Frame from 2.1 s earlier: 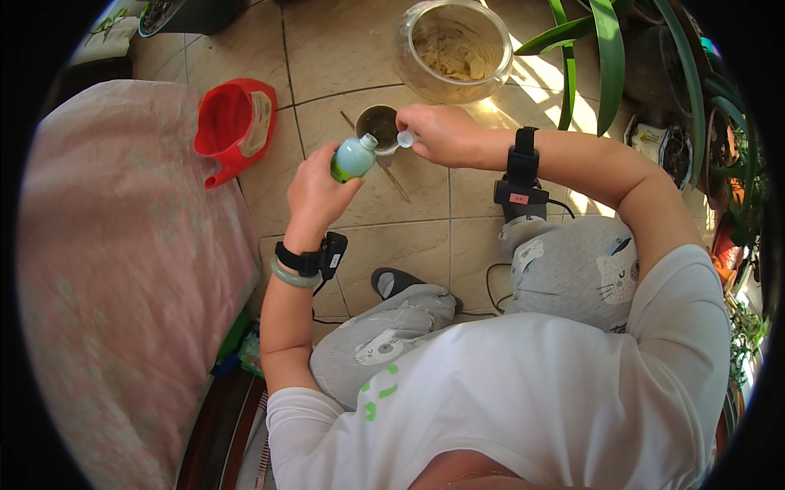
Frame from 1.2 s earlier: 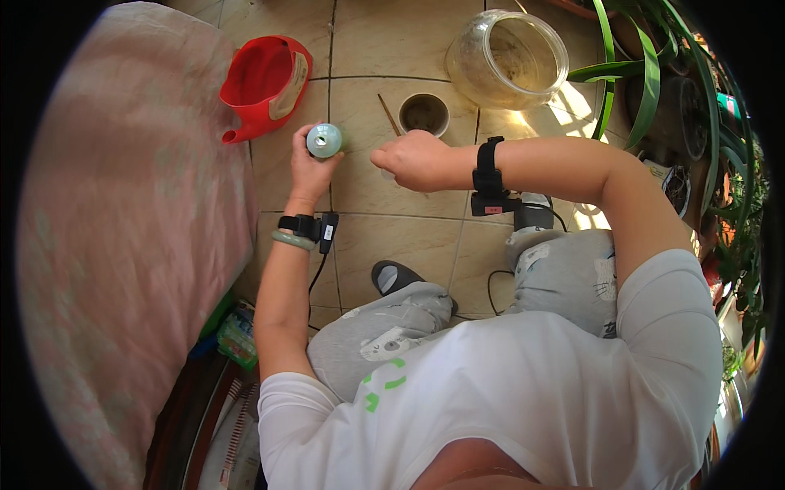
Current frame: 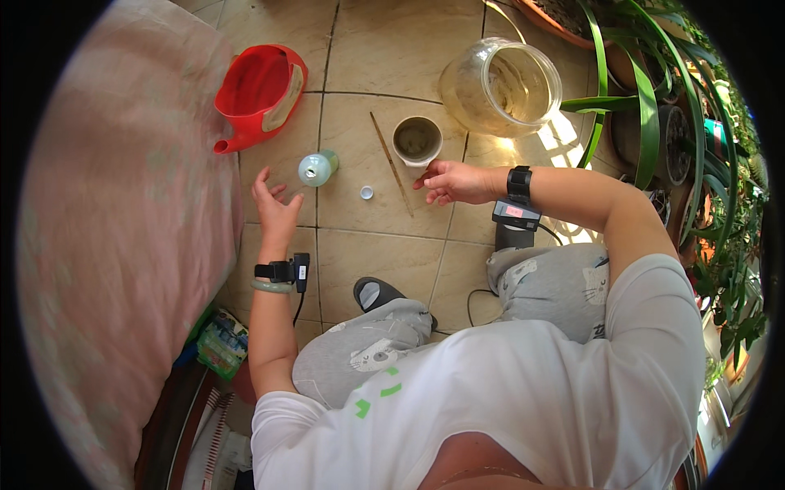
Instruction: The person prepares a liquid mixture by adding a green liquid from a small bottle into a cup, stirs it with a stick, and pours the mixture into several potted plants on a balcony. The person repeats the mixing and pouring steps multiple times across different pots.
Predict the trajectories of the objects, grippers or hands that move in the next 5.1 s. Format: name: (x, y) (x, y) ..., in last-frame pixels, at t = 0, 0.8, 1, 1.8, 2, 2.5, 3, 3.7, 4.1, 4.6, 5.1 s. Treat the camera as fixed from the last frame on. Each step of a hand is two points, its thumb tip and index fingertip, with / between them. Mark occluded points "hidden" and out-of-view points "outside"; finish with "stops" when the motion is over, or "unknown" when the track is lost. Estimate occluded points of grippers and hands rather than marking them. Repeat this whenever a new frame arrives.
thin wooden stick: (391, 163) (391, 163) (389, 162) (442, 153) (433, 148) (431, 144) (435, 158) (434, 146) (437, 156) (439, 161) (398, 195)
left hand: (298, 197)/(268, 169) (362, 180)/(363, 175) (351, 179)/(352, 174) (364, 171)/(366, 167) (361, 176)/(362, 171) stops
right hand: (423, 183)/(412, 178) (418, 223)/(416, 213) (406, 219)/(404, 211) (465, 166)/(467, 153) (455, 157)/(452, 151) (448, 146)/(446, 140) (450, 153)/(450, 148) (448, 144)/(447, 141) (449, 148)/(449, 145) (458, 155)/(459, 152) (453, 234)/(450, 228)

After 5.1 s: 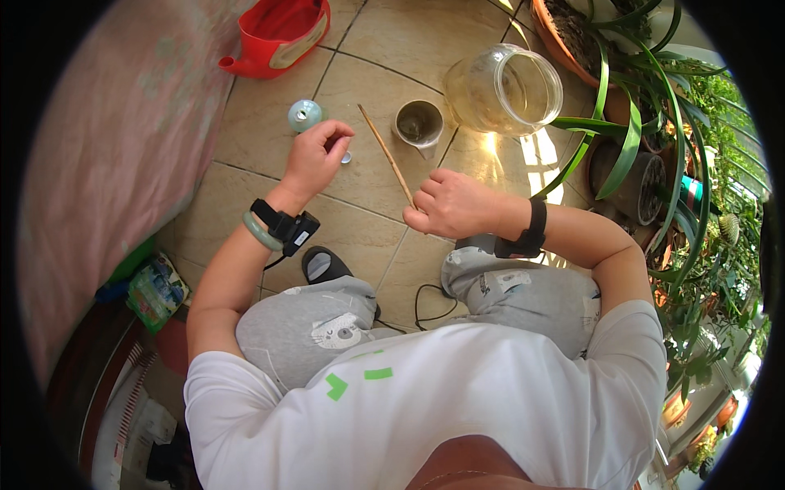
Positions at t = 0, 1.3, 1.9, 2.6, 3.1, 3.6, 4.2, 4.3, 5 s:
thin wooden stick: (389, 158) (364, 148) (364, 148) (364, 148) (364, 148) hidden hidden hidden hidden
white cup with handle: (418, 125) (424, 125) (471, 183) (590, 349) (633, 400) (665, 414) (668, 380) (666, 371) (625, 363)
left hand: (347, 140)/(350, 136) (341, 133)/(343, 130) (292, 107)/(296, 102) (330, 127)/(339, 125) (672, 194)/(669, 190) (742, 374)/(741, 373) (740, 360)/(739, 360) (735, 357)/(735, 357) (712, 341)/(712, 340)
right hand: (428, 215)/(427, 209) (422, 156)/(418, 166) (447, 205)/(441, 211) (547, 353)/(533, 349) (598, 396)/(591, 396) (642, 401)/(640, 398) (652, 365)/(652, 360) (651, 357)/(651, 352) (609, 353)/(609, 346)

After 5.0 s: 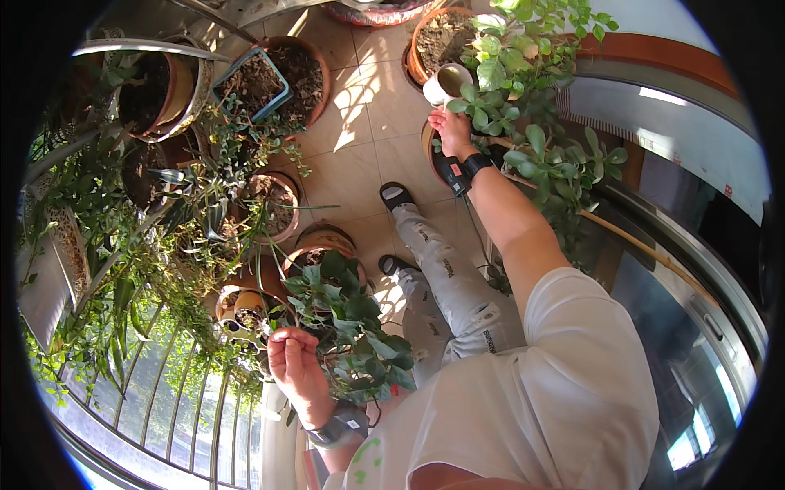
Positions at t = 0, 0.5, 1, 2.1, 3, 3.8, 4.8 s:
white cup with handle: (449, 85) (472, 90) (481, 88) (494, 80) (464, 88) (446, 40) (376, 142)
left hand: (288, 339)/(286, 334) (295, 344)/(293, 340) (298, 345)/(295, 340) (315, 341)/(313, 337) (321, 351)/(317, 345) (311, 348)/(310, 343) (330, 429)/(329, 427)
right hand: (447, 103)/(436, 106) (483, 85)/(475, 98) (486, 82)/(483, 89) (498, 74)/(495, 69) (479, 72)/(475, 81) (459, 58)/(453, 64) (387, 153)/(387, 162)

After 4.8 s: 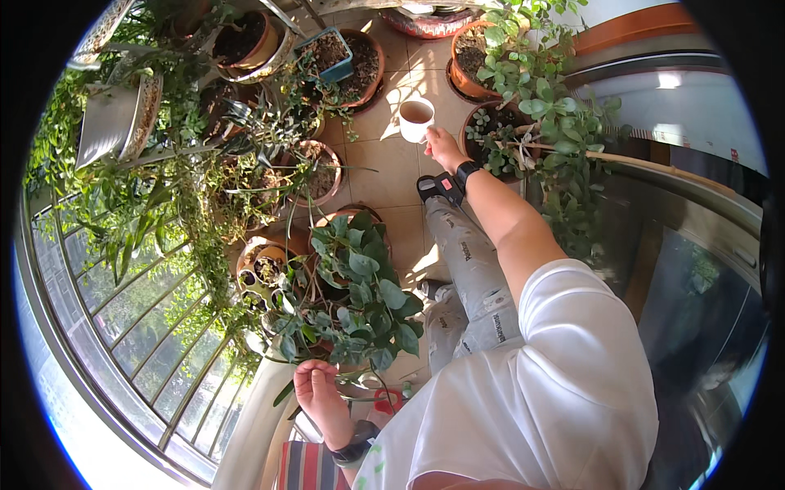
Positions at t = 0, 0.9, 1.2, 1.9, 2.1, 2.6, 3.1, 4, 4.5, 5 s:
white cup with handle: (416, 119) (436, 356) (408, 446) (409, 407) (403, 386) (398, 370) stops
large clear plastic jar: hidden (367, 373) (367, 373) (367, 373) (367, 373) (367, 373) (367, 373) (369, 368) (374, 369) (393, 377)
left hand: (315, 369)/(314, 365) (402, 441)/(399, 437) (423, 437)/(421, 434) (438, 421)/(436, 419) (431, 400)/(429, 399) (415, 369)/(406, 376) (410, 362)/(400, 373) (415, 358)/(415, 358) stops
right hand: (424, 128)/(424, 139) (469, 304)/(472, 302) (438, 404)/(438, 392) (418, 386)/(415, 380) (413, 367)/(409, 362) (398, 350)/(395, 348) (401, 344)/(396, 342) (372, 352)/(367, 351) (371, 353)/(370, 354) (396, 360)/(389, 360)

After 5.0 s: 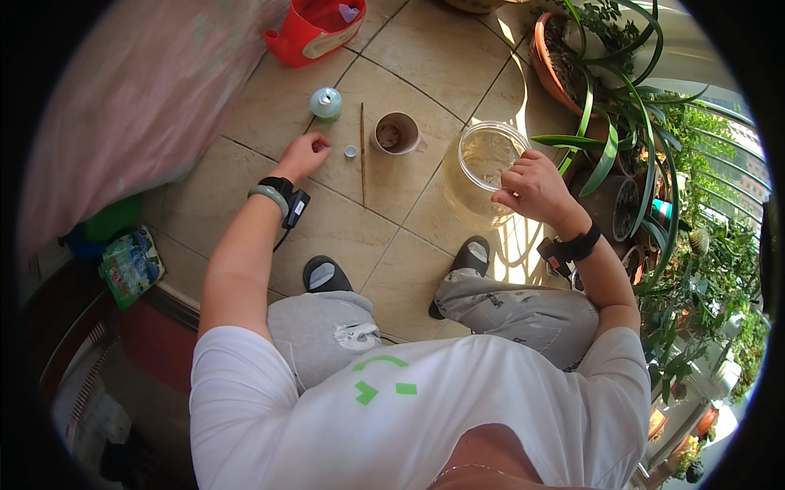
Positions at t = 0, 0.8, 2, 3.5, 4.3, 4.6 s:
small green bottle: (325, 104) (325, 104) (325, 104) (325, 104) (320, 107) (307, 119)
large clear plastic jar: (488, 169) (455, 183) (458, 179) (499, 98) (498, 105) (498, 105)
right hand: (494, 197)/(518, 193) (440, 194)/(472, 185) (437, 184)/(465, 177) (510, 134)/(522, 119) (405, 191)/(404, 182) (356, 168)/(351, 155)

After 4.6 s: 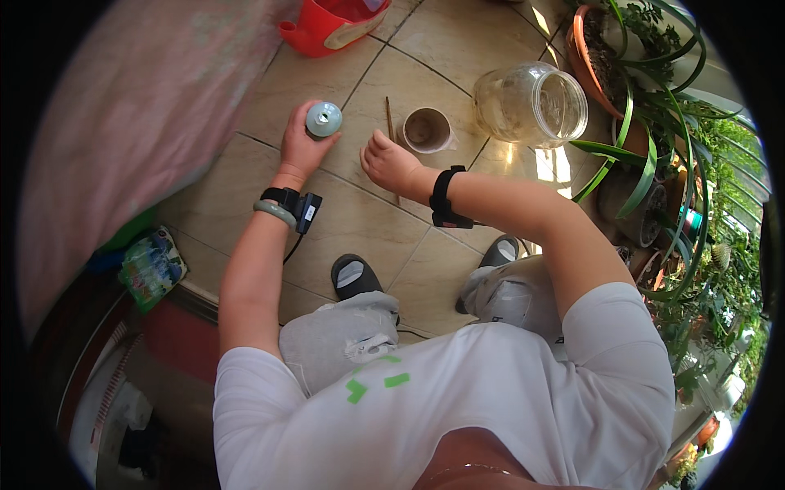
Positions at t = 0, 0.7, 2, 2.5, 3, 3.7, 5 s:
small green bottle: (323, 120) (344, 125) (398, 136) (402, 138) (402, 135) stops
small white bottle cap: (387, 144) (424, 136) (403, 126) (403, 127) (402, 124) stops
left hand: (337, 133)/(319, 103) (353, 147)/(345, 106) (379, 153)/(390, 118) (383, 157)/(384, 124) (383, 154)/(381, 122) (387, 152)/(383, 119) (382, 149)/(384, 115)
right hand: (377, 165)/(372, 151) (428, 146)/(418, 130) (412, 139)/(410, 122) (412, 139)/(410, 121) (415, 137)/(412, 119) (415, 135)/(413, 119) (415, 129)/(412, 116)

